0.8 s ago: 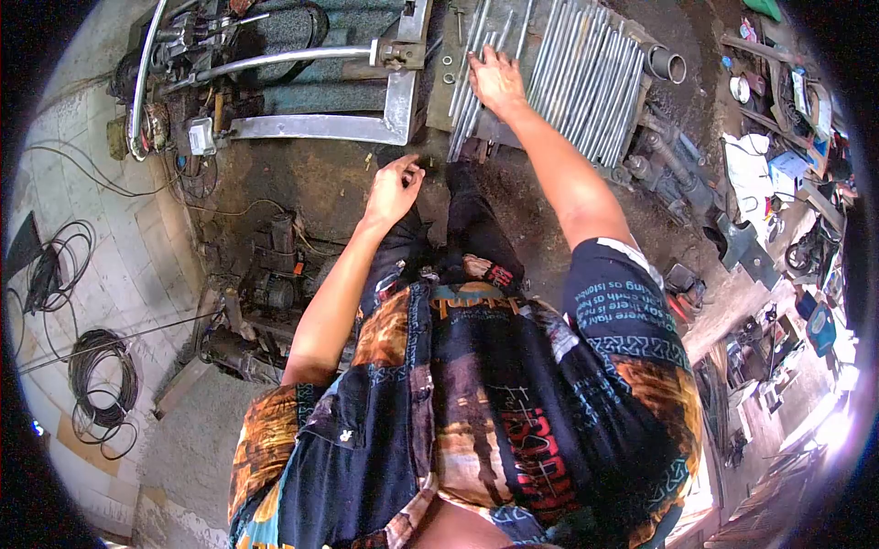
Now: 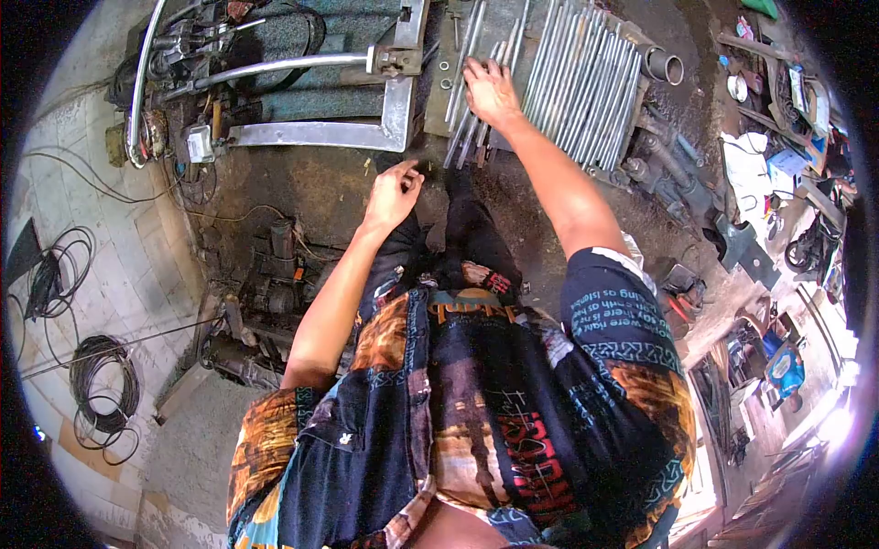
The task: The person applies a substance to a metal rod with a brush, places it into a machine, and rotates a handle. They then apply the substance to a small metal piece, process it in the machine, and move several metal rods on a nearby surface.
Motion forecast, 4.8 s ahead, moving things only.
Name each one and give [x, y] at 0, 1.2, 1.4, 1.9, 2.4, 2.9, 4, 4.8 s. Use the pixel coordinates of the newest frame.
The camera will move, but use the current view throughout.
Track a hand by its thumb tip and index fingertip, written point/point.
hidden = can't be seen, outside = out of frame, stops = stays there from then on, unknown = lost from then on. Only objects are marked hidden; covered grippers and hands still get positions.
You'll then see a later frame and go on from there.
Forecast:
right hand: [474, 93]/[468, 72] [468, 93]/[462, 74] [468, 93]/[465, 74] [508, 75]/[514, 74] [474, 75]/[480, 67] [471, 82]/[477, 67] [499, 108]/[506, 98] [484, 132]/[489, 128]

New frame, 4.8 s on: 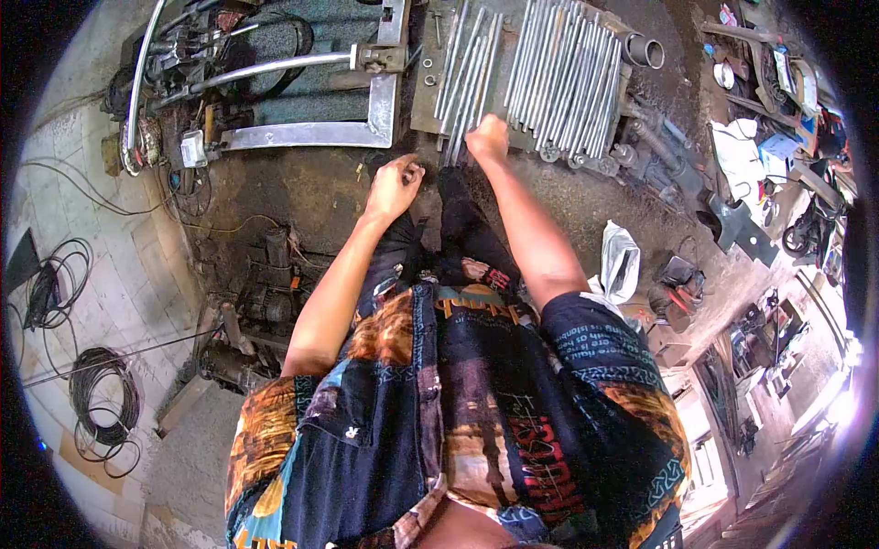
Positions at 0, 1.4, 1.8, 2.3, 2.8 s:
long steel machine handle: [137, 77] [137, 77] [137, 77] [142, 73] [190, 46]
small wooden-handled brush: [209, 124] [209, 124] [209, 124] [240, 140] hidden
left hand: [421, 171]/[415, 156] [290, 133]/[281, 124] [271, 117]/[267, 108] [276, 121]/[267, 108] [308, 116]/[296, 101]
right hand: [476, 132]/[481, 128] [343, 75]/[344, 64] [299, 39]/[303, 26] [190, 12]/outside [219, 0]/outside

